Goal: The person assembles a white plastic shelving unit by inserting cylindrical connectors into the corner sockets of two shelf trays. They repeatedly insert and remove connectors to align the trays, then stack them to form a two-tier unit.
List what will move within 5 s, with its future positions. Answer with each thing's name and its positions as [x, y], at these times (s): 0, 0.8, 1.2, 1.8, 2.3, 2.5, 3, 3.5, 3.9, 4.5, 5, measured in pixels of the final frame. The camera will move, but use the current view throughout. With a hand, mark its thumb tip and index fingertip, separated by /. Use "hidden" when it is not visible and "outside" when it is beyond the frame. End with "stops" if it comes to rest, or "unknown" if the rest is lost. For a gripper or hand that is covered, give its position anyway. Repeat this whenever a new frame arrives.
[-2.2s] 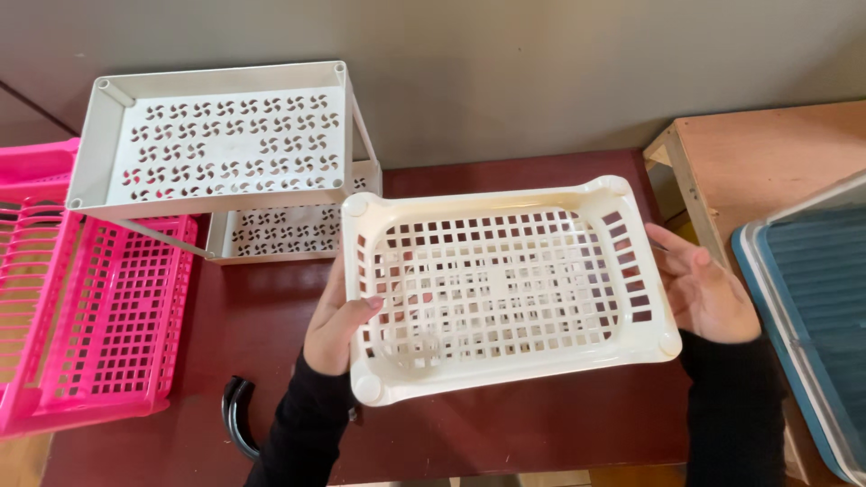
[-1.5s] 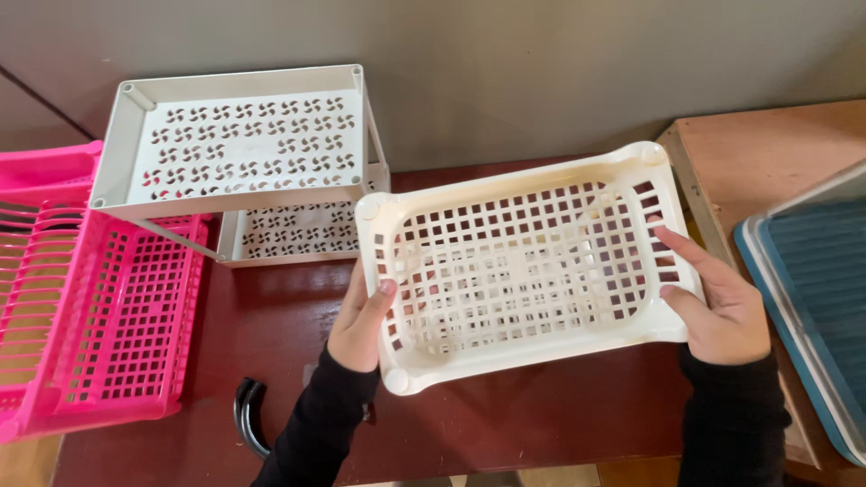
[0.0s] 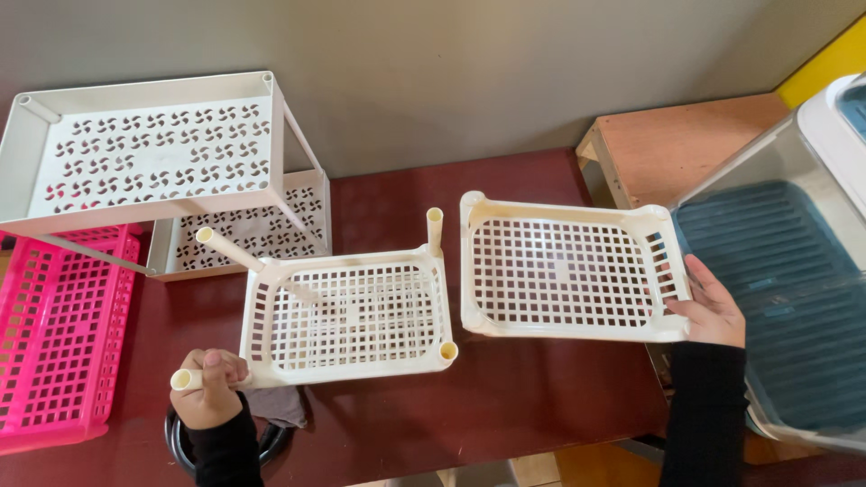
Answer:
cream lattice shelf tray: [568, 272] [526, 310] stops
cream plastic connector tube: [206, 376] [206, 376] [206, 376] [206, 376] [206, 376] [206, 376] [220, 375] [214, 374] [210, 366] [209, 371] [203, 359]
left hand: [217, 351]/[228, 374] [240, 348]/[248, 374] [246, 346]/[254, 370] [264, 343]/[268, 366] [262, 345]/[265, 371] [268, 346]/[271, 370] [283, 376]/[262, 384] [267, 347]/[270, 374] [260, 343]/[269, 363] [256, 344]/[266, 367] [255, 337]/[259, 367]
right hand: [671, 304]/[685, 259] [606, 324]/[610, 287] [603, 319]/[611, 290] [502, 340]/[506, 336] [359, 372]/[363, 366] [339, 346]/[343, 315] [340, 349]/[345, 306] stops

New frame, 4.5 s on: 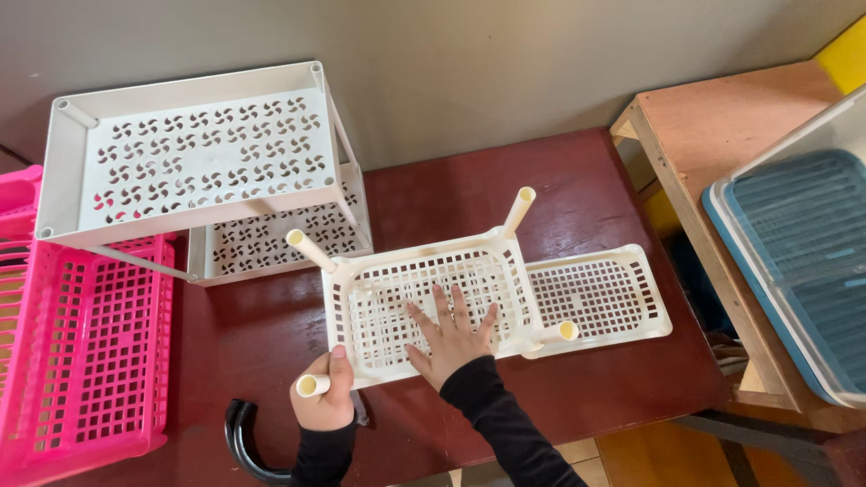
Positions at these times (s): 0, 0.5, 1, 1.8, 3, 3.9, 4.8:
cream plastic connector tube: [319, 384] [314, 371] [283, 366] [534, 384] [635, 262] stops
left hand: [339, 353]/[348, 375] [337, 345]/[343, 376] [330, 356]/[329, 381] [499, 399]/[492, 359] [529, 358]/[532, 336] [533, 353]/[519, 352] [600, 329]/[569, 345]
right hand: [409, 348]/[414, 305] [413, 345]/[414, 302] [417, 345]/[417, 306] [516, 373]/[509, 360] [550, 354]/[569, 324] [522, 349]/[547, 352] [537, 327]/[512, 316]

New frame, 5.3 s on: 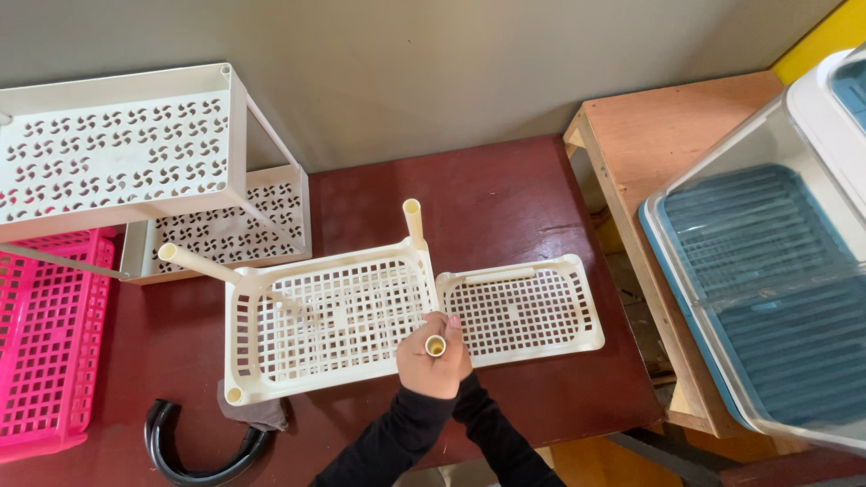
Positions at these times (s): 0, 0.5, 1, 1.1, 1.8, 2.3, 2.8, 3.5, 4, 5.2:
cream plastic connector tube: [434, 346] [433, 347] [440, 342] [440, 345] [397, 317] [416, 329] [501, 322] [502, 296] stops
left hand: [454, 323]/[445, 353] [455, 323]/[444, 355] [469, 331]/[452, 352] [463, 320]/[452, 351] [423, 309]/[416, 329] [423, 329]/[396, 306] [433, 366]/[412, 320] [360, 342]/[364, 311] [234, 290]/[199, 260] [224, 270]/[228, 255]
right hand: [435, 333]/[427, 319] [434, 336]/[426, 321] [433, 335]/[428, 321] [433, 333]/[429, 319] [412, 359]/[429, 320] [422, 378]/[444, 312] [514, 333]/[506, 313] [391, 329]/[384, 306] [286, 357]/[290, 318] [283, 360]/[291, 302]

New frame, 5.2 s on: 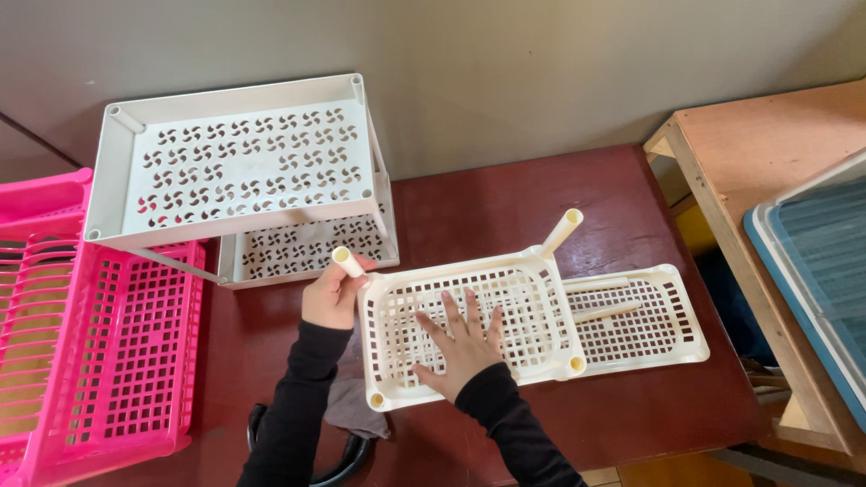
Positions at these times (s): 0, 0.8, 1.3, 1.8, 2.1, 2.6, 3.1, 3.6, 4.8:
cream plastic connector tube: [350, 265] [349, 263] [345, 264] [345, 266] [347, 265] [346, 264] [346, 261] [346, 264] [585, 331]
left hand: [364, 278]/[367, 263] [369, 277]/[362, 264] [363, 281]/[368, 265] [369, 275]/[354, 264] [364, 281]/[361, 264] [369, 273]/[348, 259] [365, 274]/[350, 272] [362, 282]/[357, 262] [557, 373]/[541, 324]
right hand: [416, 370]/[419, 311] [417, 368]/[421, 309] [415, 368]/[419, 309] [415, 369]/[420, 310] [414, 369]/[419, 311] [415, 369]/[420, 309] [417, 363]/[429, 316] [420, 357]/[433, 323] [605, 342]/[592, 324]

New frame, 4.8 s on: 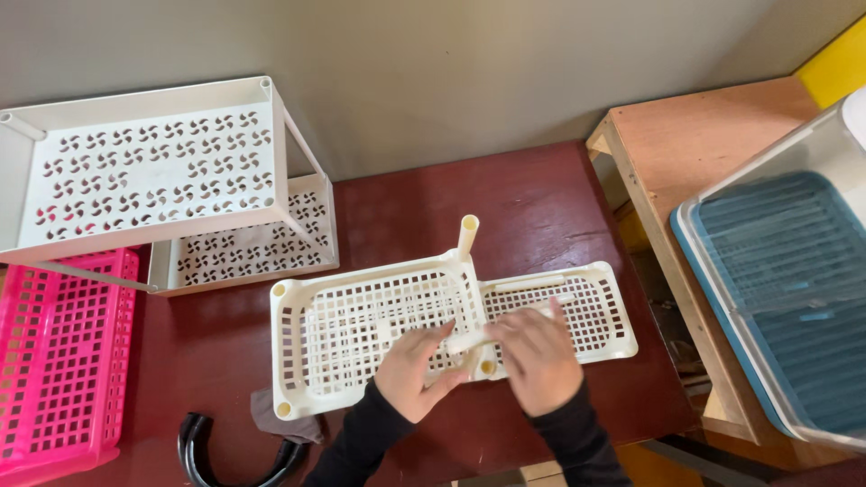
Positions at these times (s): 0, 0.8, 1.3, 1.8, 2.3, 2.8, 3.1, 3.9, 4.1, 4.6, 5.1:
cream plastic connector tube: [484, 334] [526, 325] [566, 339] stops
left hand: [462, 376]/[449, 327] [489, 382]/[455, 325] [455, 262]/[433, 226] [465, 250]/[464, 245] [477, 247]/[457, 246] [467, 251]/[466, 235] [469, 249]/[448, 252] [468, 255]/[447, 252] [462, 260]/[465, 241] [467, 257]/[446, 255] [469, 259]/[448, 257]
right hand: [510, 344]/[496, 326] [528, 295]/[522, 282] [457, 328]/[468, 262] [465, 316]/[470, 251] [466, 311]/[475, 253] [463, 315]/[473, 262] [461, 313]/[470, 265] [461, 313]/[468, 262] [465, 316]/[467, 260] stops

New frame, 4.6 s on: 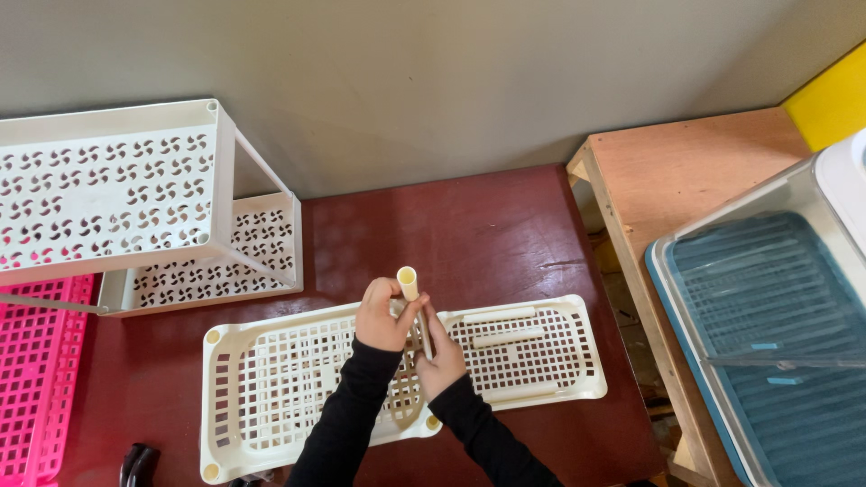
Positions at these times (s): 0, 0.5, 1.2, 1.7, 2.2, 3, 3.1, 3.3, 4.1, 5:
cream plastic connector tube: [521, 391] [521, 391] [521, 391] [521, 391] [521, 391] [521, 391] [521, 391] [513, 363] [506, 329] [506, 329]
cream plastic connector tube: [409, 285] [412, 287] [406, 292] [343, 305] [389, 315] [514, 400] [512, 396] [509, 369] [505, 342] [486, 344]
left hand: [424, 296]/[402, 294] [426, 299]/[405, 295] [422, 299]/[405, 294] [395, 296]/[377, 297] [419, 326]/[414, 307] [498, 427]/[497, 395] [491, 432]/[491, 401] [489, 428]/[483, 378] [490, 392]/[464, 346] [458, 397]/[449, 348]
right hand: [425, 356]/[430, 299] [425, 357]/[431, 298] [421, 356]/[428, 297] [419, 351]/[426, 291] [410, 353]/[437, 293] [533, 387]/[525, 377] [533, 393]/[524, 382] [534, 376]/[521, 361] [509, 346]/[542, 309] [499, 349]/[509, 307]

